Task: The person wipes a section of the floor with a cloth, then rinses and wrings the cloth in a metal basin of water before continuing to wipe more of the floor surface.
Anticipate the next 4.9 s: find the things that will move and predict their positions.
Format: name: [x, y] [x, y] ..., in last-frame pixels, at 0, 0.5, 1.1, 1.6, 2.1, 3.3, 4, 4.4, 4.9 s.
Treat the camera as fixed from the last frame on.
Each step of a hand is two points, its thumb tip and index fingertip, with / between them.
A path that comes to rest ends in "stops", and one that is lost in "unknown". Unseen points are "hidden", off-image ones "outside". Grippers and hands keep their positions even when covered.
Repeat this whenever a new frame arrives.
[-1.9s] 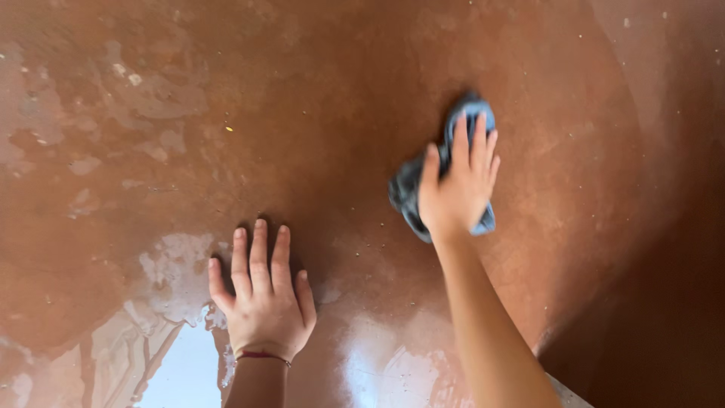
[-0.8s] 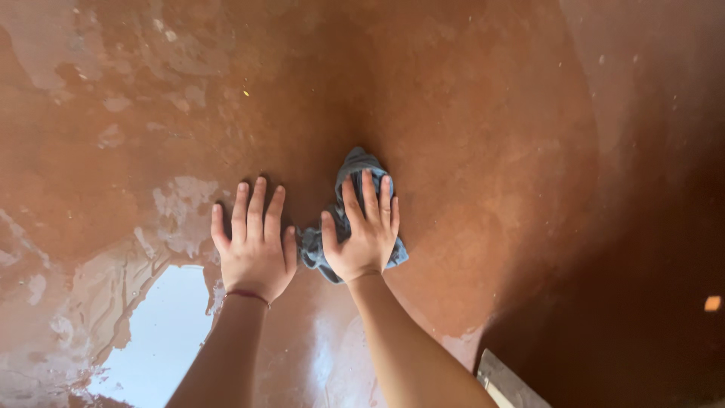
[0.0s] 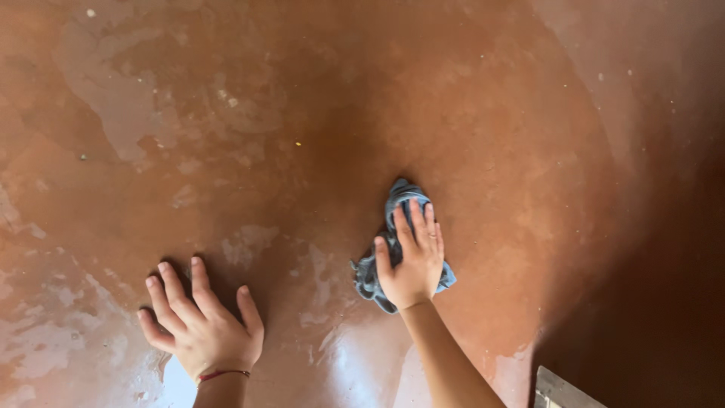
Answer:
blue-grey cloth: [402, 249] [259, 125] [301, 170] [84, 179] [164, 139] [328, 237] [317, 236] [253, 315] [229, 240]
left hand: [243, 290]/[194, 259] [242, 288]/[197, 256] [240, 289]/[195, 257] [238, 288]/[197, 258] [241, 290]/[195, 258] [226, 299]/[191, 267] [191, 331]/[128, 307] [191, 329]/[131, 302] [199, 329]/[132, 303]
right hand: [380, 240]/[397, 209] [219, 110]/[235, 63] [266, 152]/[300, 112] [15, 222]/[12, 144] [121, 134]/[102, 85] [299, 238]/[311, 202] [292, 219]/[312, 190] [225, 329]/[220, 293] [194, 234]/[205, 193]

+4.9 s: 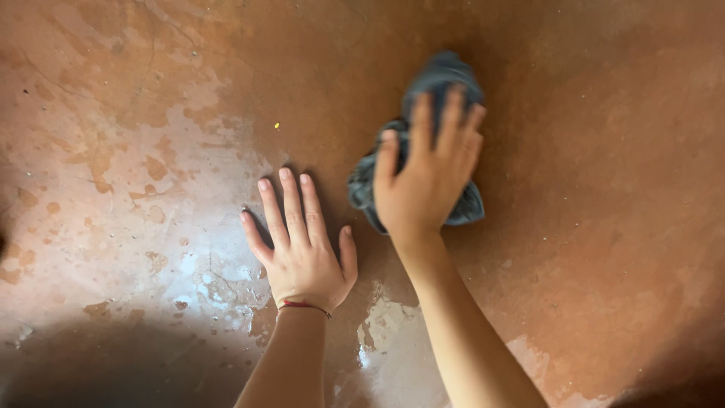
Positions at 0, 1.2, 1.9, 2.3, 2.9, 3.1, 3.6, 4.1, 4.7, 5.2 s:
blue-grey cloth: [424, 153] [247, 107] [370, 132] [468, 131] [523, 249] [540, 227] [546, 225] [559, 223] [607, 140] [575, 249]
left hand: [344, 231]/[302, 176] [341, 235]/[296, 213] [347, 231]/[316, 188] [348, 227]/[332, 174] [347, 228]/[329, 174] [345, 232]/[325, 180] [490, 227]/[511, 184] [503, 238]/[525, 191] [506, 231]/[520, 188] [507, 234]/[520, 186]
right hand: [393, 131]/[424, 91] [196, 136]/[162, 92] [342, 123]/[350, 82] [443, 100]/[474, 67] [503, 225]/[542, 202] [530, 206]/[558, 177] [539, 207]/[553, 178] [544, 200]/[564, 173] [620, 103]/[640, 70] [568, 226]/[588, 199]

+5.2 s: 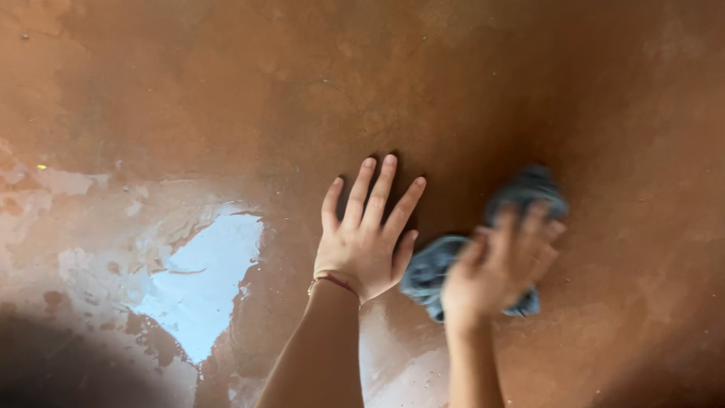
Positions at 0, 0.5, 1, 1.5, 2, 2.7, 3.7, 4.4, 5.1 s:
blue-grey cloth: [493, 252] [580, 127] [545, 294] [543, 278] [557, 287] [604, 329] [645, 271] [546, 335] [556, 349]
left hand: [411, 232]/[418, 178] [409, 234]/[416, 179] [419, 246]/[420, 180] [423, 244]/[424, 189] [489, 299]/[501, 248] [493, 299]/[503, 248] unknown
right hand: [484, 225]/[510, 194] [592, 89]/[617, 52] [560, 262]/[593, 256] [558, 251]/[590, 242] [562, 261]/[585, 247] [630, 317]/[657, 307] [672, 249]/[700, 241] [545, 322]/[560, 302] [550, 328]/[571, 309]

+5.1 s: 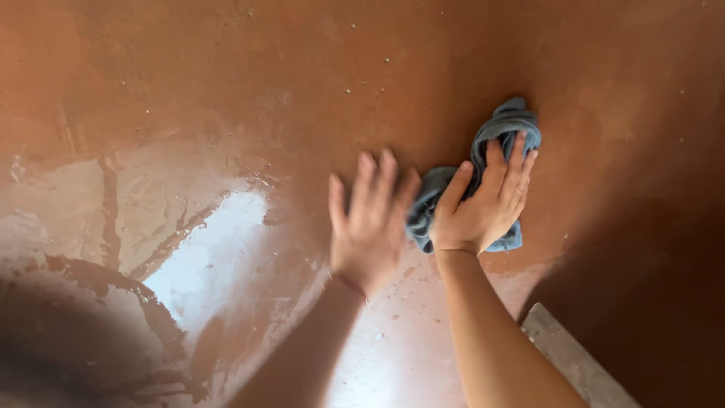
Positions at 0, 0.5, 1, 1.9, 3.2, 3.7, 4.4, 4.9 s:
blue-grey cloth: [481, 187] [478, 183] [475, 304] [558, 292] [509, 354] [501, 351] [465, 400] [465, 400]
white panelled door with dark edges: [572, 368] [572, 368] [572, 368] [572, 368] [572, 368] [572, 368] outside outside
left hand: [404, 218]/[411, 168] [409, 267]/[402, 226] [413, 274]/[421, 226] [418, 282]/[428, 231] [376, 373]/[379, 337] [368, 386]/[368, 350] outside/[378, 390] outside/[375, 393]
right hand: [470, 165]/[492, 139] [470, 164]/[487, 138] [486, 304]/[501, 288] [573, 303]/[582, 285] [520, 362]/[535, 348] [507, 356]/[525, 350] [483, 386]/[530, 382] [512, 383]/[575, 386]

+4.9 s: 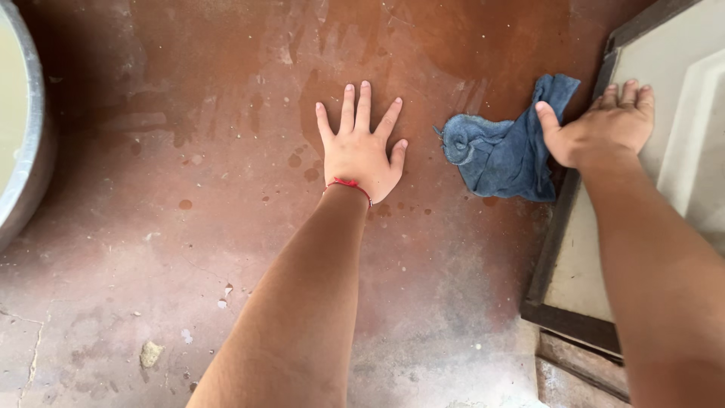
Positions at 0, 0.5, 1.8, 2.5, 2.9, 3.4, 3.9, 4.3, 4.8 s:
blue-grey cloth: [510, 147] [510, 147] [560, 97] [535, 124] [527, 150] [521, 165] [553, 83] [520, 150] [515, 156]
white panelled door with dark edges: [663, 181] [667, 182] outside stops
left hand: [402, 143]/[396, 100] [405, 144]/[400, 98] [405, 139]/[403, 93] [405, 140]/[400, 94] [407, 138]/[403, 93] [406, 138]/[401, 92] [408, 138]/[404, 93] [406, 142]/[402, 95] [420, 148]/[403, 90]
right hand: [547, 117]/[606, 84] [534, 110]/[584, 79] [558, 73]/[592, 60] [513, 104]/[571, 86] [494, 136]/[561, 124] [490, 167]/[546, 142] [529, 63]/[587, 55] [487, 142]/[544, 120] [476, 148]/[532, 132]

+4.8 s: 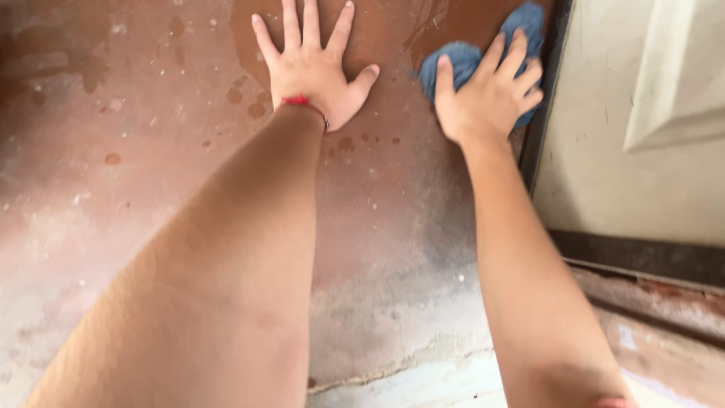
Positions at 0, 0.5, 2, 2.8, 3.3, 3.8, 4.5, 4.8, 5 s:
blue-grey cloth: [487, 70] [473, 192] [439, 278] [436, 277] [441, 288] [456, 223] [460, 271] [396, 304] [393, 349]
left hand: [376, 68]/outside [465, 212]/[444, 128] [407, 298]/[433, 233] [356, 313]/[374, 253] [361, 306]/[373, 266] [357, 299]/[367, 267] [329, 277]/[332, 243] [327, 278]/[331, 241] [326, 298]/[334, 249]
right hand: [443, 65]/[505, 38] [424, 213]/[473, 171] [397, 300]/[420, 258] [406, 263]/[422, 226] [418, 274]/[442, 239] [427, 213]/[448, 176] [436, 253]/[463, 223] [365, 306]/[372, 268] [377, 347]/[380, 310]

